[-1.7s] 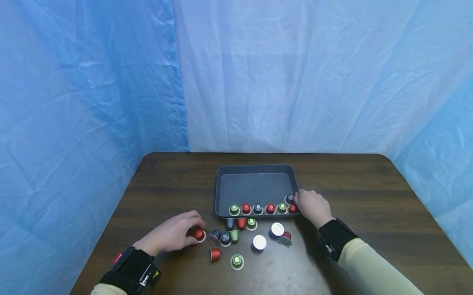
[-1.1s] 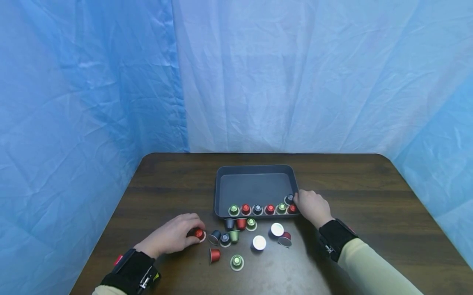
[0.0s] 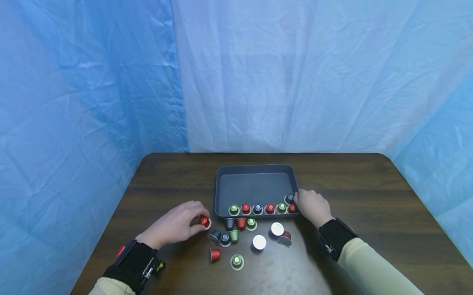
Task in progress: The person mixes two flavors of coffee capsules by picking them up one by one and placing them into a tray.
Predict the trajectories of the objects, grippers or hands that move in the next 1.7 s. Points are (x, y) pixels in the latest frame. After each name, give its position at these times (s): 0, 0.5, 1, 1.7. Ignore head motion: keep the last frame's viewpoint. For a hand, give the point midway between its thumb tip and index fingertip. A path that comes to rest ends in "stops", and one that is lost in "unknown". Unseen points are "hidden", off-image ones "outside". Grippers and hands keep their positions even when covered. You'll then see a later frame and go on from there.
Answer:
red coffee capsule: (205, 222) (211, 216) (217, 209) (222, 206)
left hand: (206, 223) (212, 217) (218, 211) (222, 207)

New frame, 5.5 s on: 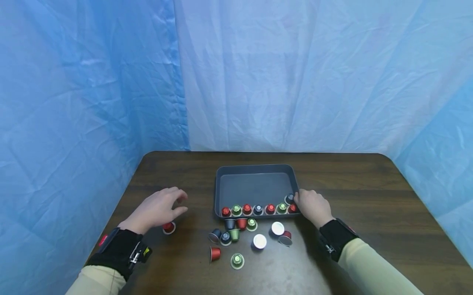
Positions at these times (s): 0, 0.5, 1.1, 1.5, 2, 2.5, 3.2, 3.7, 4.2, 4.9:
red coffee capsule: (169, 228) (169, 228) (170, 227) (170, 227) (171, 226) (177, 220) (187, 213) (195, 207) (203, 202) (215, 197)
left hand: (185, 205) (178, 216) (173, 226) (171, 229) (172, 227) (179, 222) (189, 216) (197, 210) (205, 205) (215, 200)

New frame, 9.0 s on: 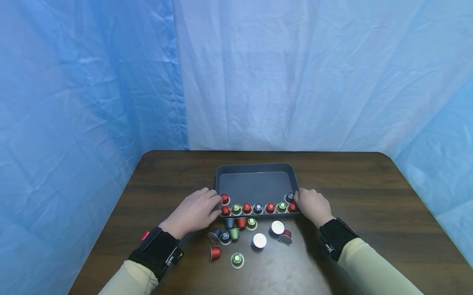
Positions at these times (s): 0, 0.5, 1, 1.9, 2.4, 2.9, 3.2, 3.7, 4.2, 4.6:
dark blue coffee capsule: (214, 235) (214, 235) (214, 235) (212, 233) (212, 232) (214, 227) (217, 223) (220, 216) (223, 210) (227, 204)

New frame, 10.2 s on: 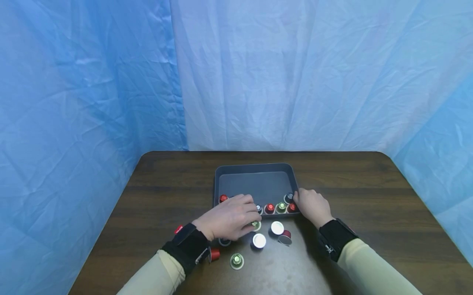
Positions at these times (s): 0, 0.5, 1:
green coffee capsule: (256, 225) (254, 217) (251, 209)
left hand: (255, 225) (254, 218) (251, 209)

